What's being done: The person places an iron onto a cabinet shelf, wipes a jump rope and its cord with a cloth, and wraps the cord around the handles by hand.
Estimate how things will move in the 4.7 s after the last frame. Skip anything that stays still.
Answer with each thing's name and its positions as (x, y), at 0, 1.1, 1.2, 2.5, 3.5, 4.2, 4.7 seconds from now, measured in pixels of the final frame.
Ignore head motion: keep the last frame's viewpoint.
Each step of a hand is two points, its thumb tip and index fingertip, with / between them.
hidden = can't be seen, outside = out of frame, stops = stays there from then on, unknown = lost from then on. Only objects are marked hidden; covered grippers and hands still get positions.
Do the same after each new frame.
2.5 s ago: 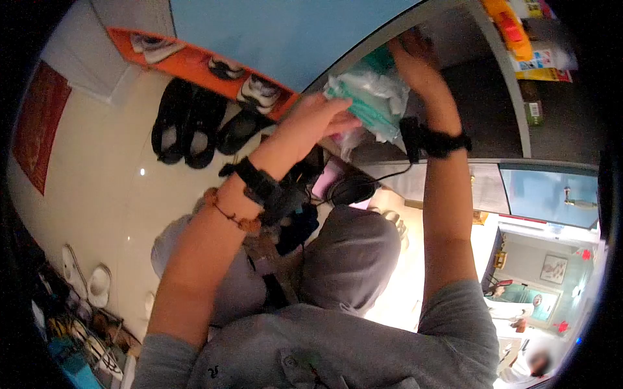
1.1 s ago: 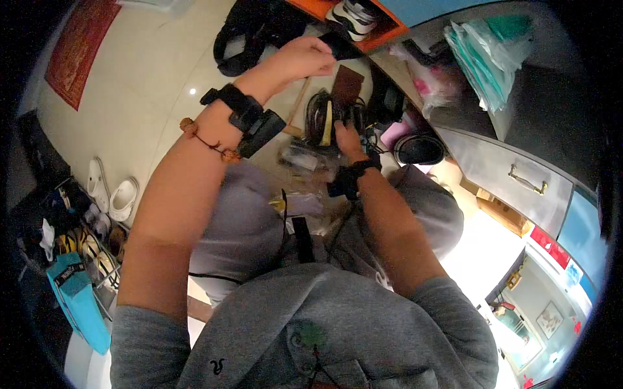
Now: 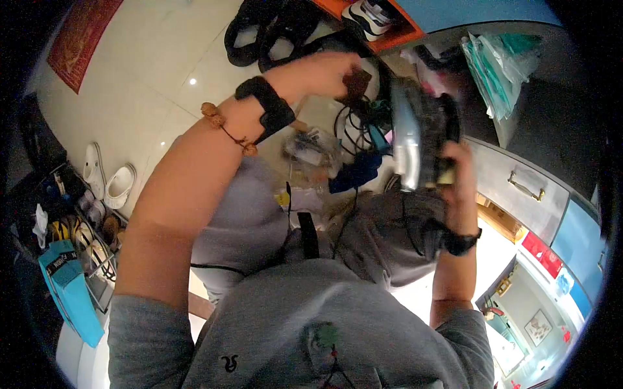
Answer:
black and silver clothes iron: (423, 138) (479, 173) (490, 182) (541, 95) (537, 84) stops
jump rope with black and blue handles: (362, 124) (358, 120) (353, 114) (362, 126) stops
left hand: (339, 90)/(357, 67) (386, 89)/(368, 98) (379, 79)/(360, 88) (360, 139)/(341, 129) (371, 132)/(353, 120) (373, 129)/(354, 114) (374, 116)/(352, 110)
right hand: (441, 149)/(429, 133) (487, 213)/(498, 157) (494, 220)/(507, 169) (552, 88)/(551, 90) (543, 74)/(539, 79) (517, 43)/(526, 43) (569, 107)/(560, 89)

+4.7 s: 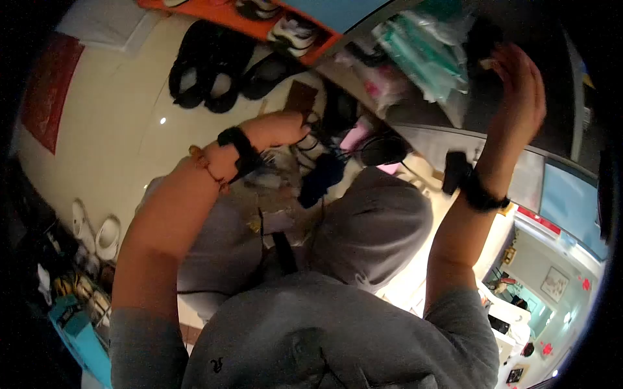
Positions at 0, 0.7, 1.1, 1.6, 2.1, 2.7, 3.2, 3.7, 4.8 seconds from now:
jump rope with black and blue handles: (319, 139) (295, 136) (276, 133) (274, 129) (284, 123) (295, 135) (331, 126) (346, 129) (272, 115)
left hand: (311, 132)/(290, 131) (304, 90)/(296, 102) (290, 80)/(283, 96) (290, 83)/(284, 97) (310, 88)/(298, 115) (322, 149)/(317, 139) (294, 148)/(296, 143) (301, 139)/(294, 135) (253, 75)/(253, 93)
right hand: (515, 61)/(501, 43) (323, 126)/(329, 120) (325, 139)/(327, 128) (327, 113)/(335, 103) (299, 152)/(284, 136) (300, 152)/(289, 120) (361, 124)/(365, 117) (488, 122)/(465, 108) (316, 108)/(326, 107)

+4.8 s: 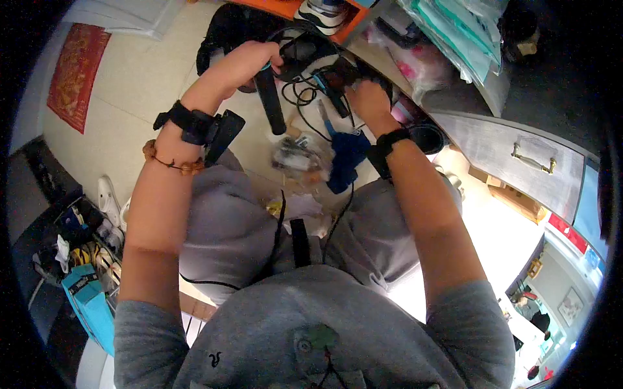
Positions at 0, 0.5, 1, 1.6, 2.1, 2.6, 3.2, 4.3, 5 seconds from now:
jump rope with black and blue handles: (297, 89) (279, 87) (291, 75) (308, 58) (300, 83) (282, 66) (256, 64) hidden hidden
left hand: (275, 49)/(276, 67) (242, 64)/(232, 69) (257, 51)/(247, 68) (274, 30)/(266, 52) (309, 41)/(312, 54) (299, 28)/(286, 43) (257, 22)/(262, 44) unknown
right hand: (347, 88)/(358, 89) (332, 114)/(340, 107) (385, 82)/(375, 75) (344, 79)/(339, 86) (323, 116)/(336, 95) (348, 156)/(340, 146) (373, 184)/(359, 164) unknown

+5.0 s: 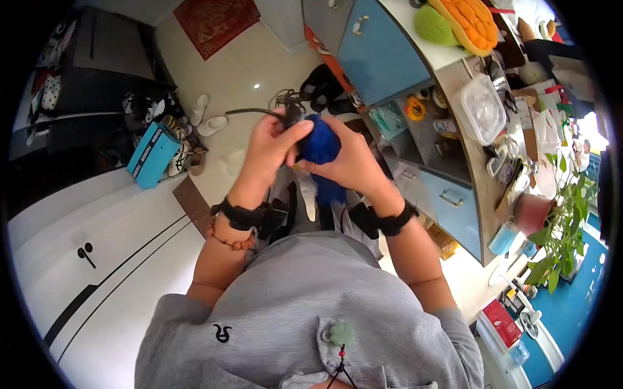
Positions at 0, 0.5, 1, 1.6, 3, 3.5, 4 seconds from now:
jump rope with black and blue handles: (291, 122) (283, 141) (233, 161) (206, 158) (188, 186) (222, 177) (208, 172)
dark blue cloth: (320, 151) (294, 198) (285, 214) (189, 207) (231, 213) (286, 193) (222, 204)
left hand: (305, 123)/(301, 119) (277, 134)/(269, 140) (207, 129)/(210, 137) (180, 135)/(189, 137) (152, 164)/(167, 163) (190, 149)/(197, 161) (182, 165)/(184, 184)
right hand: (304, 166)/(319, 119) (294, 187)/(296, 153) (275, 193)/(281, 177) (234, 241)/(214, 189) (223, 225)/(215, 200) (317, 163)/(328, 147) (221, 180)/(226, 166)

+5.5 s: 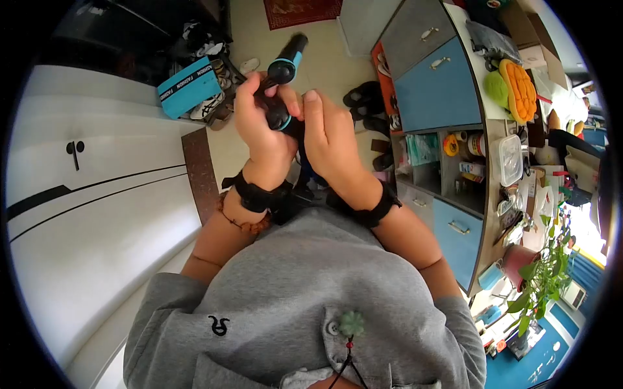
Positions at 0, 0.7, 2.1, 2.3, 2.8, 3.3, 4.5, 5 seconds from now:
jump rope with black and blue handles: (284, 89) (242, 111) (244, 114) (251, 110) (273, 103) (266, 107) (279, 96) (294, 114)
dark blue cloth: (310, 170) (320, 122) (304, 129) (320, 106) (337, 76) (336, 117) (373, 139) (364, 117)
left hand: (248, 75)/(269, 89) (208, 86)/(228, 92) (202, 71)/(200, 82) (211, 74)/(208, 85) (259, 68)/(262, 87) (232, 70)/(235, 90) (246, 62)/(258, 59) (272, 69)/(281, 72)
right hand: (312, 95)/(305, 111) (280, 148)/(277, 129) (289, 140)/(295, 89) (323, 71)/(323, 61) (340, 25)/(324, 39) (348, 78)/(341, 69) (395, 117)/(388, 88) (372, 75)/(374, 63)

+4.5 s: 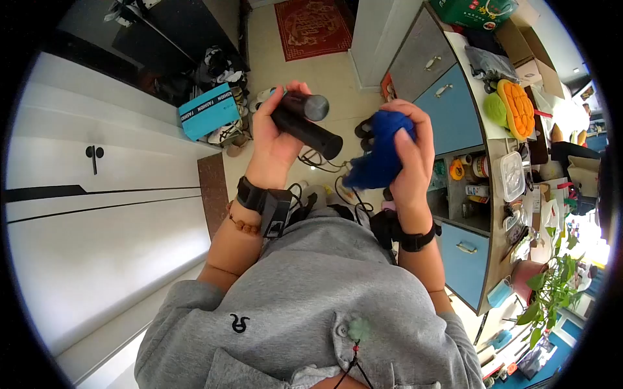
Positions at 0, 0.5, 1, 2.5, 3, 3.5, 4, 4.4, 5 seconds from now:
jump rope with black and blue handles: (304, 119) (317, 133) (299, 116) (339, 183) (317, 200) (309, 207) (269, 197) (290, 194) (297, 221)
dark blue cloth: (383, 151) (375, 134) (392, 139) (351, 166) (344, 194) (332, 184) (391, 199) (362, 168) (334, 189)
left hand: (277, 87)/(287, 85) (300, 94)/(307, 97) (316, 108)/(314, 93) (354, 209)/(358, 185) (334, 209)/(334, 207) (326, 212)/(328, 206) (273, 220)/(269, 210) (312, 195)/(310, 200) (319, 198)/(318, 221)
right hand: (399, 131)/(393, 109) (381, 99)/(382, 90) (420, 101)/(410, 91) (359, 150)/(340, 147) (334, 165)/(338, 175) (325, 190)/(323, 162) (396, 196)/(388, 184) (388, 198)/(371, 162) (337, 173)/(329, 164)

